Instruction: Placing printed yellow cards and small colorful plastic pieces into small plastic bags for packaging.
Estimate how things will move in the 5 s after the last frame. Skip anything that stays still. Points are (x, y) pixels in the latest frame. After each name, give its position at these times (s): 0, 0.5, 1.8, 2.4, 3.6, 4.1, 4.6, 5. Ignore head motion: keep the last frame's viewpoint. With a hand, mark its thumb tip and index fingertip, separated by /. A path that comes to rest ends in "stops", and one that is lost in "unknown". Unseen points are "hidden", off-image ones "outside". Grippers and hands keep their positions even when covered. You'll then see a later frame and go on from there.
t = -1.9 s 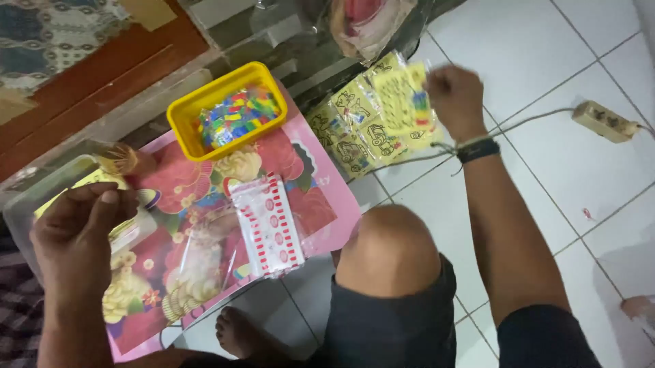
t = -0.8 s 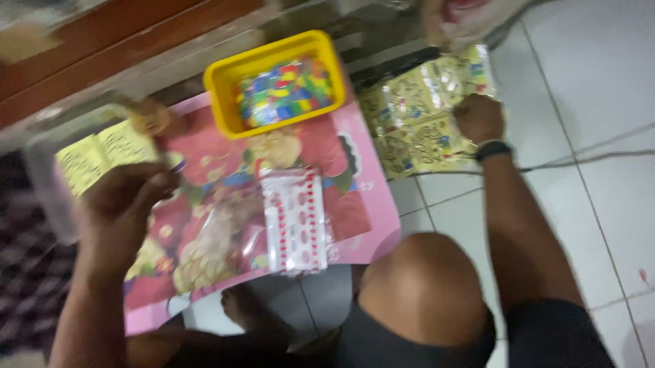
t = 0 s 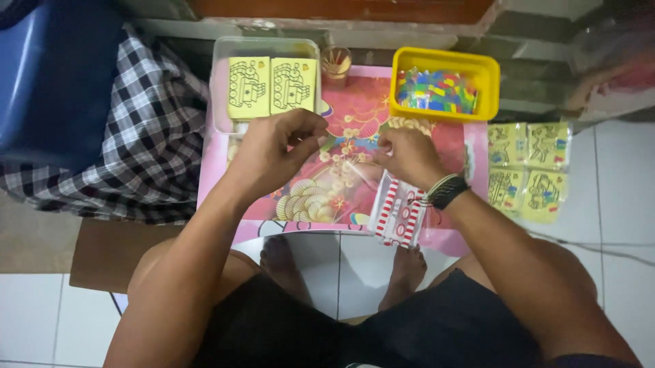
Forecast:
yellow card with tank drawing: (293, 86) (293, 86) (293, 86) (293, 86) (299, 77) (303, 75) (334, 49) (425, 79)
small clear plastic bag: (350, 182) (336, 178) (334, 158) (342, 159) (259, 119) (248, 116) (264, 120) (315, 149)
left hand: (316, 146)/(322, 133) (343, 174)/(347, 125) (359, 152)/(350, 140) (329, 119)/(341, 99) (246, 125)/(244, 117) (235, 123)/(239, 114) (253, 117)/(257, 109) (302, 137)/(303, 138)
right hand: (375, 159)/(381, 147) (356, 156)/(353, 159) (399, 161)/(370, 162) (375, 163)/(376, 166) (305, 101)/(299, 89) (307, 107)/(301, 86) (362, 51)/(349, 48) (465, 82)/(487, 24)

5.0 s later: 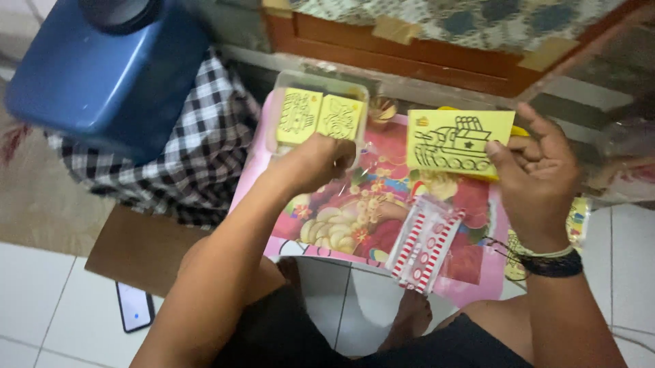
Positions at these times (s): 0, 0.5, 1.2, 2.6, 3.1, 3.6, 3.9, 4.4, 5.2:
yellow card with tank drawing: (458, 142) (458, 170) (415, 187) (382, 207) (379, 213) (374, 206) stops
small clear plastic bag: (348, 184) (389, 204) (379, 207) (377, 206) (374, 212) (369, 204) stops
left hand: (338, 171)/(339, 172) (386, 195)/(391, 184) (378, 191)/(393, 160) (378, 192)/(411, 155) (373, 197)/(392, 174) (367, 191)/(384, 170) stops
right hand: (494, 152)/(519, 109) (476, 166)/(480, 162) (430, 179)/(430, 168) (404, 192)/(408, 184) (402, 196)/(402, 189) (458, 169)/(464, 148) (474, 153)/(471, 148) (477, 170)/(465, 156) (495, 148)/(491, 141)

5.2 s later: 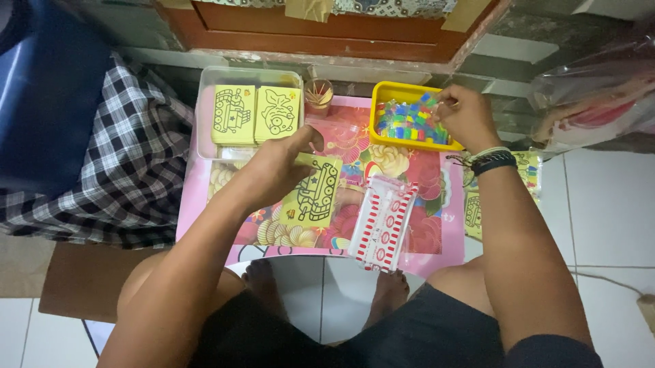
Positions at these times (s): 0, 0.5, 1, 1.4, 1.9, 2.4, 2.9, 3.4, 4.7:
yellow card with tank drawing: (312, 191) (322, 199) (329, 203) (328, 205) (332, 203) (322, 193) (348, 137) (340, 130) (332, 133)
small clear plastic bag: (312, 188) (324, 196) (331, 200) (330, 202) (333, 200) (325, 191) (363, 131) (355, 129) (350, 127)
small packet of colorful pieces: (434, 110) (360, 159) (355, 171) (352, 180) (348, 190) (336, 190) (361, 155) (335, 154) hidden
left hand: (310, 174)/(321, 148) (327, 184)/(340, 167) (332, 193)/(351, 173) (331, 191)/(351, 168) (336, 181)/(345, 166) (334, 165)/(330, 156) (329, 156)/(327, 138) (315, 126)/(319, 103) (333, 169)/(329, 124)
right hand: (442, 112)/(437, 104) (371, 155)/(359, 149) (366, 176)/(357, 175) (366, 170)/(355, 175) (359, 171)/(356, 172) (346, 185)/(349, 174) (386, 129)/(396, 142) (367, 167)/(357, 152) (356, 137)/(364, 131)

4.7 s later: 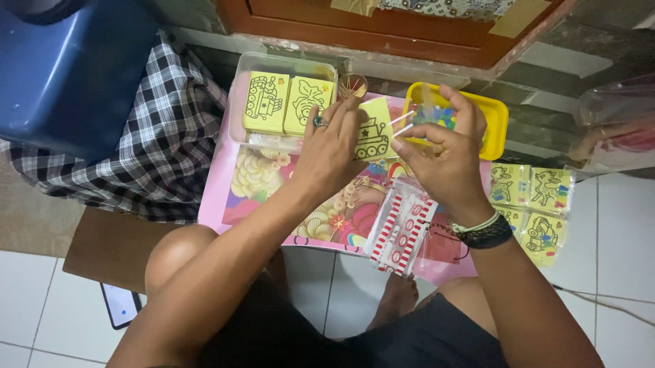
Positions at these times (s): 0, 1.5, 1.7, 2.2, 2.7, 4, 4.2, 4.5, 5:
yellow card with tank drawing: (366, 131) (298, 55) (294, 55) (302, 59) (302, 61) (394, 130) (396, 133) (390, 134) (388, 134)
small clear plastic bag: (387, 127) (319, 47) (316, 46) (323, 50) (323, 53) (409, 132) (410, 134) (402, 137) (399, 136)
small packet of colorful pieces: hidden hidden hidden hidden hidden (383, 138) (384, 143) (380, 145) (370, 156)
thin wooden stick: hidden hidden hidden hidden hidden (414, 140) (406, 145) (394, 151) (391, 164)
left hand: (362, 167)/(365, 121) (293, 83)/(284, 44) (289, 86)/(277, 44) (300, 103)/(286, 54) (297, 94)/(287, 54) (375, 147)/(354, 93) (370, 142)/(370, 124) (374, 147)/(370, 124) (377, 167)/(369, 124)
right hand: (394, 137)/(402, 132) (347, 72)/(346, 59) (354, 72)/(353, 60) (371, 64)/(370, 56) (397, 61)/(394, 60) (416, 153)/(419, 145) (410, 154)/(412, 146) (398, 153)/(400, 138) (404, 164)/(401, 156)

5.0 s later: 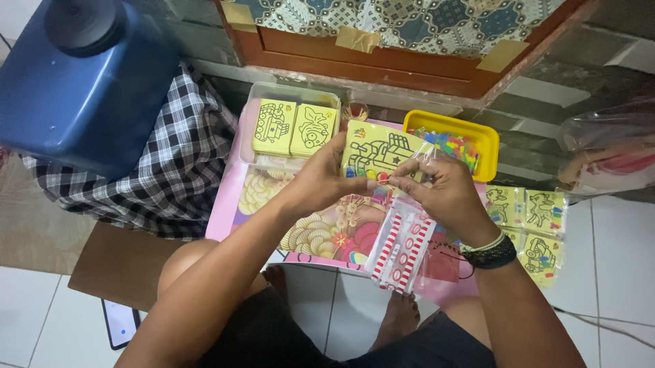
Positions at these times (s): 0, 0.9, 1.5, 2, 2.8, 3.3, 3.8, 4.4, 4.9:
yellow card with tank drawing: (384, 155) (364, 127) (380, 155) (373, 188) (373, 182) (369, 180) (368, 182) (393, 169) (556, 210)
small clear plastic bag: (394, 157) (385, 129) (391, 149) (378, 176) (375, 170) (369, 180) (368, 182) (393, 169) (556, 210)
small packet of colorful pieces: (368, 175) (361, 146) (380, 177) (383, 205) (390, 197) (384, 191) (384, 194) (402, 187) (571, 236)
left hand: (374, 184)/(368, 146) (357, 145)/(346, 135) (369, 150)/(352, 121) (371, 152)/(376, 153) (363, 163)/(373, 144) (362, 173)/(369, 154) (356, 170)/(362, 162) (356, 149)/(358, 138) (381, 141)/(385, 138)
right hand: (399, 182)/(396, 175) (447, 142)/(453, 131) (425, 151)/(419, 154) (406, 160)/(400, 161) (414, 157)/(434, 116) (397, 173)/(397, 156) (400, 166)/(399, 165) (401, 164)/(410, 160) (586, 223)/(588, 223)

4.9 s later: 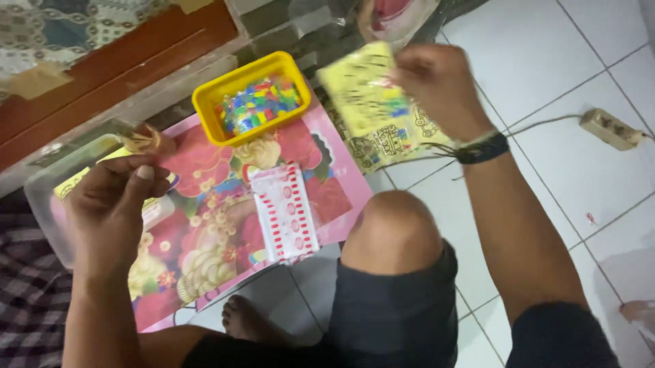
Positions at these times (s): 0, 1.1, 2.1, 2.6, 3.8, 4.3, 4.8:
yellow card with tank drawing: (366, 88) (386, 137) hidden hidden (323, 175) stops
small clear plastic bag: (366, 88) (386, 137) hidden hidden (323, 175) stops
small clear plastic bag: hidden hidden (243, 222) (238, 221) (184, 229) (182, 237) (145, 267)
left hand: (144, 173)/(150, 165) (196, 190)/(195, 180) (215, 246)/(218, 234) (227, 249)/(222, 230) (183, 238)/(180, 204) (176, 230)/(175, 221) (172, 234)/(169, 222)
right hand: (394, 79)/(396, 77) (367, 142)/(375, 142) (279, 144)/(275, 143) (293, 158)/(294, 159) (183, 182)/(176, 181) (181, 191)/(153, 160) (160, 249)/(157, 245)

